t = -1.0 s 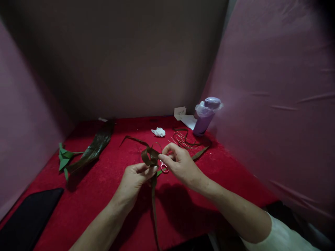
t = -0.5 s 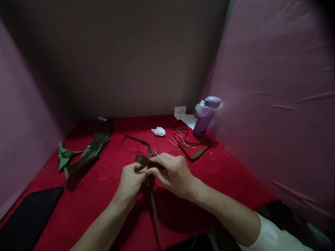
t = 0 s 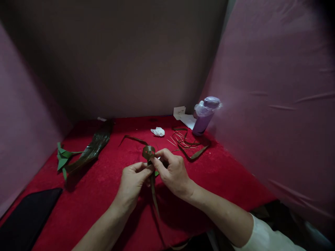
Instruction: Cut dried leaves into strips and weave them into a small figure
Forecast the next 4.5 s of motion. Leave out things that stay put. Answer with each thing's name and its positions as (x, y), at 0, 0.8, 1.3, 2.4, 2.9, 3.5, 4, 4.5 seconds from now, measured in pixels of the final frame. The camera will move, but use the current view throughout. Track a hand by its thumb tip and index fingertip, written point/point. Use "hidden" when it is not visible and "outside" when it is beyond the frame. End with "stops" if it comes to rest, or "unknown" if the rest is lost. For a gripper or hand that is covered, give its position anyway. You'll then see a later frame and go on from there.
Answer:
right hand: (155, 157)/(155, 160) (160, 152)/(156, 147) (156, 155)/(158, 154) (163, 148)/(165, 156) (164, 149)/(166, 157) (162, 151)/(165, 150) (163, 149)/(159, 145) (157, 155)/(157, 156)

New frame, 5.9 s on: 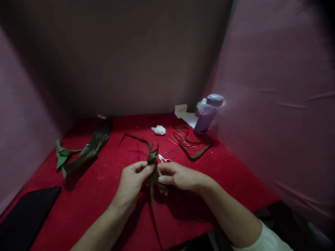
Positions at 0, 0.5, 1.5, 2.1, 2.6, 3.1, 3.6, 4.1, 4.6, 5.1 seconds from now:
woven leaf-strip figure: (152, 160) (155, 163) (150, 161) (149, 160) (158, 166) (162, 166) (157, 163) (157, 163) (151, 161) (151, 161)
left hand: (156, 165)/(159, 166) (160, 168)/(160, 173) (154, 165)/(155, 169) (153, 164)/(153, 169) (160, 171)/(168, 168) (165, 174)/(168, 176) (163, 170)/(165, 169) (161, 169)/(161, 174) (155, 165)/(156, 168) (155, 163)/(156, 168)
right hand: (155, 180)/(160, 182) (159, 152)/(158, 149) (154, 177)/(163, 177) (160, 186)/(168, 182) (162, 154)/(159, 166) (163, 163)/(166, 156) (162, 153)/(162, 156) (159, 155)/(163, 158) (152, 171)/(161, 173) (154, 178)/(164, 176)

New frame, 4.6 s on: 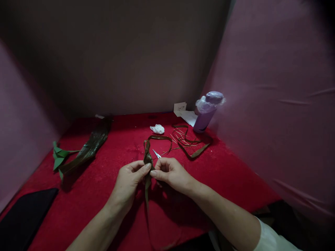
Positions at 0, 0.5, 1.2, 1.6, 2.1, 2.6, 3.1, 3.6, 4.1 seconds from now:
woven leaf-strip figure: (148, 162) (147, 162) (148, 162) (148, 161) (148, 162) (152, 163) (155, 167) (154, 164) (153, 164)
right hand: (149, 172)/(158, 174) (151, 180)/(161, 177) (150, 184)/(158, 180) (150, 185)/(156, 184) (155, 163)/(154, 176) (155, 160)/(160, 160) (155, 163)/(160, 168) (157, 157)/(156, 162) (158, 156)/(156, 161)

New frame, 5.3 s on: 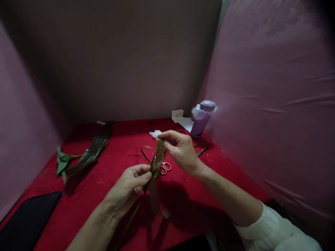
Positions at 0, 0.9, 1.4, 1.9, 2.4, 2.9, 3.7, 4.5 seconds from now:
woven leaf-strip figure: (154, 169) (152, 167) (151, 165) (151, 165) (151, 166) (153, 171) (158, 173) (161, 171)
left hand: (155, 173)/(156, 171) (153, 171)/(151, 167) (152, 170)/(149, 168) (153, 168)/(150, 166) (154, 169)/(153, 168) (141, 177)/(152, 171) (144, 176)/(157, 174) (149, 175)/(160, 173)
right hand: (163, 141)/(157, 138) (158, 159)/(158, 167) (157, 162)/(159, 164) (152, 165)/(153, 165) (153, 165)/(153, 165) (161, 175)/(156, 171) (163, 156)/(166, 166) (163, 163)/(166, 162)

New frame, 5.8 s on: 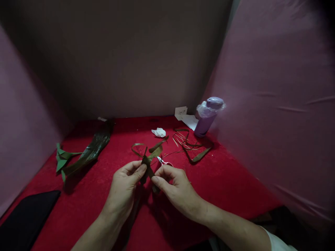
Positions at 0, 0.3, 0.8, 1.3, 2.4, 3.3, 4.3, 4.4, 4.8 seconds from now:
right hand: (153, 178)/(156, 186) (151, 183)/(156, 191) (152, 184)/(155, 192) (164, 165)/(163, 152) (166, 160)/(164, 157) (162, 167)/(159, 162) (162, 160)/(163, 163) (162, 160)/(162, 163) (161, 179)/(160, 166)

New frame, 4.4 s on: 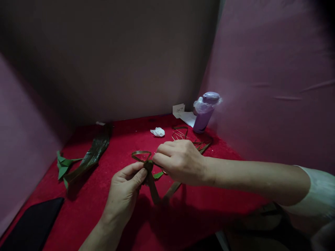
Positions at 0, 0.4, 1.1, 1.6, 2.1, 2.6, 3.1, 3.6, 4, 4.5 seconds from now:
woven leaf-strip figure: (149, 167) (148, 167) (150, 168) (148, 167) (145, 164) (144, 164) stops
left hand: (149, 170)/(147, 164) (149, 170)/(151, 161) (152, 172)/(154, 165) (150, 170)/(151, 165) (148, 168)/(147, 164) (148, 168)/(149, 162) (148, 168)/(149, 163) (145, 166)/(144, 160) stops
right hand: (160, 159)/(161, 162) (161, 178)/(159, 166) (162, 176)/(164, 165) (163, 172)/(159, 160) (185, 146)/(185, 151) (176, 152)/(174, 151) (171, 153)/(169, 155) (171, 166)/(170, 159) (176, 169)/(175, 168) (182, 159)/(180, 166)

